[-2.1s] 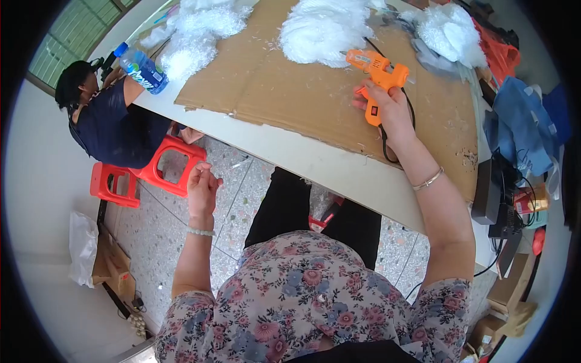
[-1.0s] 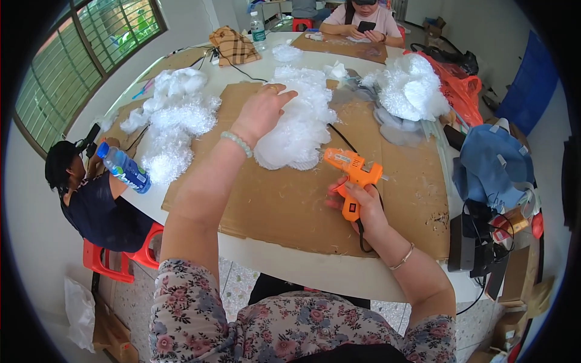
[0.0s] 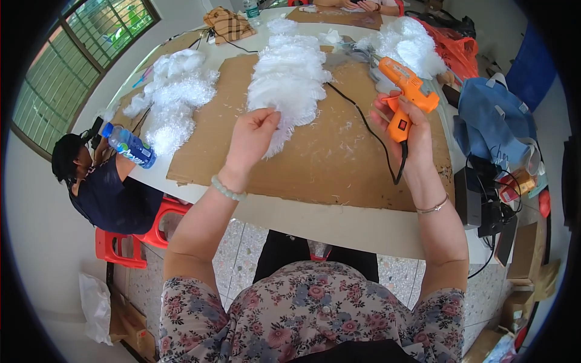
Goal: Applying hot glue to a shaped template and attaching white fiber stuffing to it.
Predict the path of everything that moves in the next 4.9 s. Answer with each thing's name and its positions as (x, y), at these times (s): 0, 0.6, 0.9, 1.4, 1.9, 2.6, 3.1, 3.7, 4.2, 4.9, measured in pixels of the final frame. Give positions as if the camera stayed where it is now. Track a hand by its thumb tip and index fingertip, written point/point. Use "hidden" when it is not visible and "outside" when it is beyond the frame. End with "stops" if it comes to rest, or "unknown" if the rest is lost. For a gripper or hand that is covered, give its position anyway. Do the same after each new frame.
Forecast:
orange hot glue gun: (408, 90) (400, 128) (353, 124) (378, 120) (384, 123) (383, 122) (378, 124) (438, 115) (438, 120) (441, 119)
white ribbed fabric cutout: (281, 130) (318, 155) (308, 150) (319, 151) (293, 146) stops
left hand: (278, 117)/(280, 112) (293, 159)/(298, 152) (311, 180)/(316, 172) (315, 179)/(319, 166) outside outside/(143, 361) outside/(115, 353) (364, 84)/(365, 78) (406, 105)/(407, 97) (405, 118)/(403, 115)
right hand: (401, 100)/(391, 93) (393, 146)/(383, 138) (349, 141)/(341, 135) (372, 139)/(371, 135) (373, 141)/(371, 135) (373, 144)/(370, 136) (371, 144)/(369, 136) (422, 114)/(420, 111) (427, 119)/(425, 118) (432, 118)/(430, 116)

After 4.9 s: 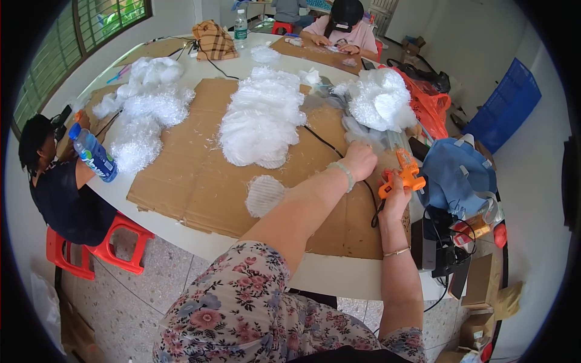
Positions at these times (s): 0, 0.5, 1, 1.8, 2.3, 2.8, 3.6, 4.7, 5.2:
white ribbed fabric cutout: (265, 195) (265, 195) (265, 195) (265, 195) (265, 195) (265, 195) (265, 195) (291, 197) (287, 194)
sheer gray mesh piece: hidden hidden hidden hidden hidden (364, 136) (323, 106) (292, 198) (288, 194)
left hand: (371, 167)/(368, 164) (377, 167)/(371, 153) (366, 163)/(369, 135) (353, 154)/(347, 143) (363, 154)/(355, 145) (356, 150)/(355, 123) (335, 123)/(336, 103) (275, 214)/(291, 204) (286, 216)/(295, 207)
right hand: (397, 171)/(395, 169) (395, 172)/(393, 169) (393, 170)/(390, 167) (386, 166)/(384, 165) (389, 169)/(387, 167) (394, 171)/(392, 169) (389, 169)/(387, 168) stops

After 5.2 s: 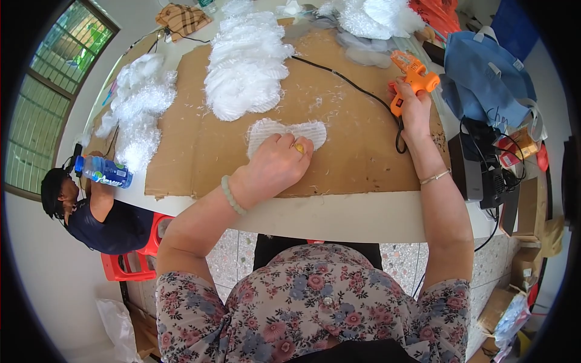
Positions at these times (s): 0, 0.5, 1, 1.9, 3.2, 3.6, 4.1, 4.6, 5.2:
orange hot glue gun: (414, 76) (337, 96) (329, 103) (328, 107) (342, 103) (346, 99) (354, 92) (350, 92) (318, 101)
sheer gray mesh piece: (289, 133) (278, 133) (279, 141) hidden hidden hidden hidden hidden hidden
left hand: (294, 158)/(301, 146) (293, 161)/(301, 147) (259, 176)/(257, 163) (269, 184)/(271, 171) (262, 157)/(266, 147) (272, 165)/(278, 152) (271, 173)/(280, 158) (269, 169)/(276, 153) (274, 170)/(280, 155)
right hand: (400, 79)/(398, 78) (329, 115)/(320, 111) (325, 121)/(316, 120) (322, 124)/(313, 120) (333, 123)/(325, 119) (342, 118)/(335, 112) (350, 111)/(342, 105) (345, 108)/(336, 104) (318, 119)/(309, 117)

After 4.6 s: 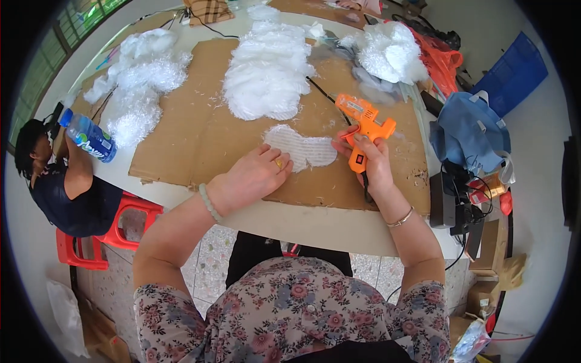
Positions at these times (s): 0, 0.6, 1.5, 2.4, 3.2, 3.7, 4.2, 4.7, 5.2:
orange hot glue gun: (365, 122) (337, 123) (378, 120) (365, 140) (348, 142) (336, 142) (325, 140) (326, 139) (314, 138)
left hand: (275, 175)/(285, 161) (279, 176)/(287, 164) (290, 185)/(291, 165) (289, 187)/(290, 168) (287, 187)/(292, 169) stops
right hand: (359, 134)/(350, 129) (334, 138)/(325, 135) (377, 142)/(367, 134) (372, 164)/(372, 157) (357, 164)/(359, 156) (343, 163)/(345, 154) (333, 160)/(336, 149) (332, 159)/(333, 150) (323, 156)/(324, 145)

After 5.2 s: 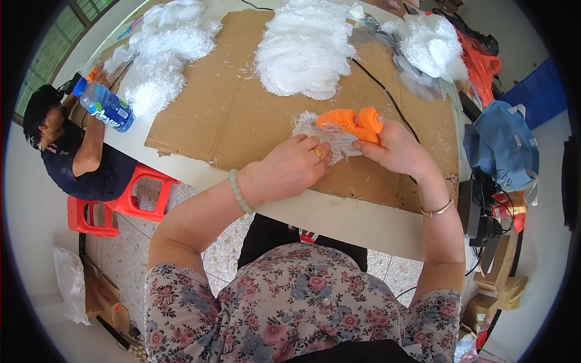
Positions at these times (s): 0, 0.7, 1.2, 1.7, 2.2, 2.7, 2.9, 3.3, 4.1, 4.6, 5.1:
orange hot glue gun: (352, 123) (359, 119) (347, 119) (402, 105) (393, 118) (390, 118) (389, 117) (387, 116) (387, 117) (402, 120) (399, 120)
white ribbed fabric cutout: (327, 138) (331, 138) (327, 138) (332, 135) (327, 138) (323, 139) (323, 140) (323, 143) (332, 146) (340, 142) (346, 140)
left hand: (318, 173)/(324, 157) (322, 171)/(323, 158) (321, 172)/(325, 157) (316, 171)/(328, 156) (310, 139)/(312, 128) (311, 110)/(312, 107) (311, 114)/(316, 116) (302, 125)/(305, 122) (317, 140)/(319, 137) (335, 139)/(337, 118) (335, 157)/(336, 139)
right hand: (360, 145)/(361, 133) (364, 141)/(374, 136) (352, 141)/(366, 137) (392, 120)/(380, 118) (379, 132)/(375, 122) (374, 131)/(370, 122) (371, 130)/(367, 121) (370, 129)/(366, 121) (371, 130)/(364, 122) (389, 129)/(384, 120) (384, 130)/(382, 122)

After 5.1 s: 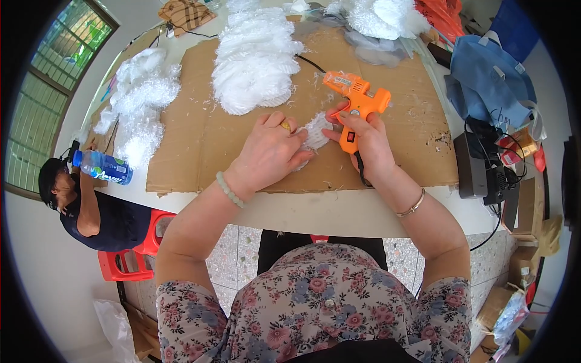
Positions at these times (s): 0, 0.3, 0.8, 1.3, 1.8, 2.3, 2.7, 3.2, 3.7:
orange hot glue gun: (358, 97) (359, 97) (365, 87) (327, 89) (328, 93) (328, 94) (330, 95) (327, 90) (313, 129)
white ribbed fabric cutout: (311, 136) (314, 134) (314, 134) (299, 143) (296, 148) (286, 148) stops
left hand: (307, 155)/(303, 138) (322, 148)/(313, 127) (309, 166)/(303, 142) (305, 166)/(297, 147) (291, 151)/(283, 134) (259, 139)/(255, 129) (249, 137)/(245, 123) (256, 139)/(256, 136) (250, 142)/(255, 135)
right hand: (345, 113)/(342, 106) (346, 112)/(342, 105) (352, 103)/(347, 96) (317, 109)/(313, 102) (319, 113)/(312, 106) (318, 115)/(313, 108) (320, 117)/(315, 109) (326, 116)/(314, 106) (321, 153)/(315, 139)

